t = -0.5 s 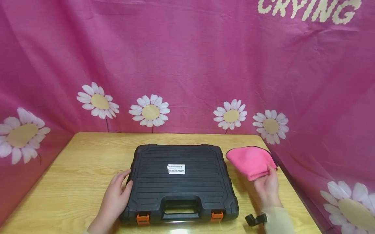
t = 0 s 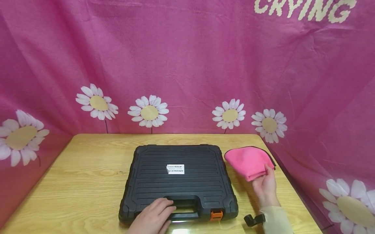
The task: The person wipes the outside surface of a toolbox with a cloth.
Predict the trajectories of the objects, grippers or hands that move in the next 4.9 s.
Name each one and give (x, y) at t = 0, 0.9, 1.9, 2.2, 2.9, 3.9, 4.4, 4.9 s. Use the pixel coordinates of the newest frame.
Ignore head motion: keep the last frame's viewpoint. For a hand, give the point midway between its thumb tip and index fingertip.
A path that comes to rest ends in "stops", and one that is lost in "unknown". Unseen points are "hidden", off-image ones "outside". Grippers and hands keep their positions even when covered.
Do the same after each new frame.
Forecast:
left hand: (177, 210) (193, 222) (187, 217) (189, 221) (190, 227) (189, 215) (138, 172) (133, 171)

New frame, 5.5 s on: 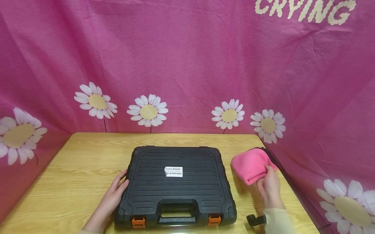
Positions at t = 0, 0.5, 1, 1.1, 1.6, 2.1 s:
pink cloth with black trim: (251, 164) (262, 167) (248, 169) (248, 172) (247, 179) (248, 179)
right hand: (264, 158) (267, 161) (239, 169) (238, 173) (236, 179) (234, 185)

